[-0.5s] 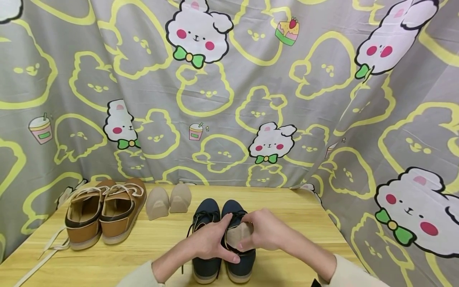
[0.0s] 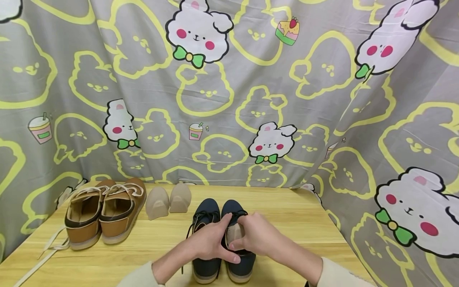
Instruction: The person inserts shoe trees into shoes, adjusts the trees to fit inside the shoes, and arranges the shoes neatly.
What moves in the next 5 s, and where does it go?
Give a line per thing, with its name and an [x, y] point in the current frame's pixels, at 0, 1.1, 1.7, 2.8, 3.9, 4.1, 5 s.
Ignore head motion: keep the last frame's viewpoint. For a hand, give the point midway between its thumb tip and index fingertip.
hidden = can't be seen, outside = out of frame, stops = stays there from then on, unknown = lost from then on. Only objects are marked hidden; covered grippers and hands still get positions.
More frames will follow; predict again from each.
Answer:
right hand: [234, 242] [243, 230] [241, 227] [240, 230] [244, 225] [242, 225] [236, 224]

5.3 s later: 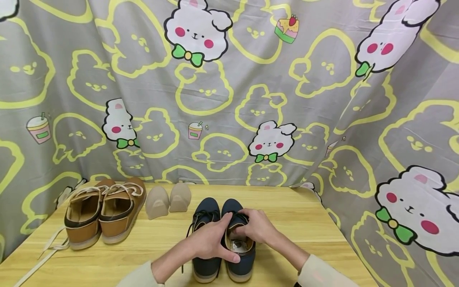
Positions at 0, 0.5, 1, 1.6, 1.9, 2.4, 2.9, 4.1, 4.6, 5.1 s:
left hand: [236, 236] [236, 236] [236, 235] [237, 235] [237, 235] [233, 219] [196, 208] [201, 220] [203, 220] [207, 215]
right hand: [235, 224] [236, 224] [232, 227] [233, 227] [233, 226] [237, 220] [248, 212] [242, 220] [241, 219] [246, 214]

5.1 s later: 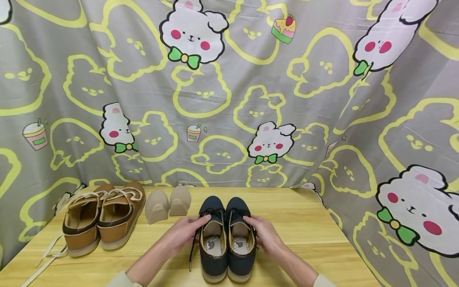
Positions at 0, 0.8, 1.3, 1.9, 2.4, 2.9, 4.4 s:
beige shoe tree: [240, 230] [270, 204] [276, 206] [280, 205] [283, 204] stops
navy lace-up shoe: [240, 240] [271, 213] [279, 216] [282, 215] [286, 212] stops
navy lace-up shoe: [213, 240] [246, 211] [255, 215] [259, 214] [263, 211] stops
left hand: [207, 218] [244, 194] [253, 198] [256, 198] [256, 195] [256, 195] [242, 197]
right hand: [246, 216] [273, 197] [278, 198] [281, 199] [285, 197] [285, 197] [294, 188]

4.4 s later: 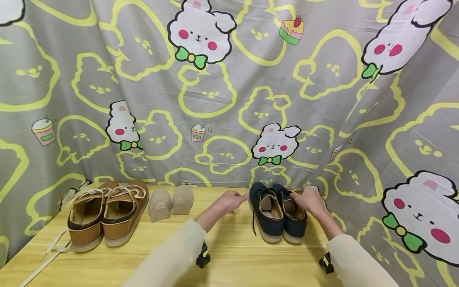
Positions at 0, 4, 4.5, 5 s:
tan shoe with cream laces: [88, 218] [89, 228] [89, 222] [89, 215]
left hand: [245, 198] [79, 212] unknown

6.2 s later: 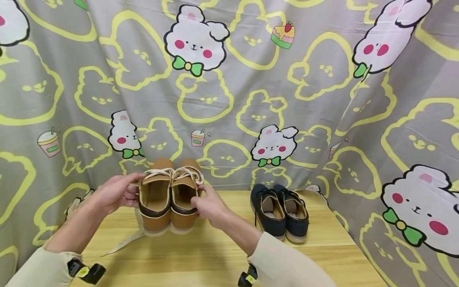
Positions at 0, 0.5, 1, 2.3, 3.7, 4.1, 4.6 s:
tan shoe with cream laces: [156, 198] [189, 210] [207, 228] [209, 236] [209, 245] stops
tan shoe with cream laces: [185, 197] [216, 209] [233, 228] [236, 235] [241, 244] stops
left hand: [146, 182] [180, 194] [198, 213] [199, 220] [196, 237] stops
right hand: [193, 198] [223, 210] [241, 229] [248, 223] [252, 234] stops

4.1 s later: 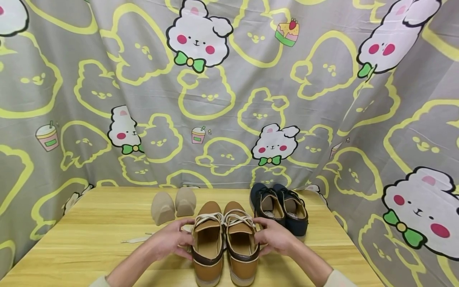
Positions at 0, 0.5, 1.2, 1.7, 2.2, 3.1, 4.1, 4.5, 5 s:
left hand: [196, 233] [196, 233] [196, 232] [195, 232] [192, 228] [167, 198] [166, 207] [167, 208] [164, 205]
right hand: [253, 232] [254, 230] [256, 230] [256, 231] [257, 226] [260, 212] [252, 211] stops

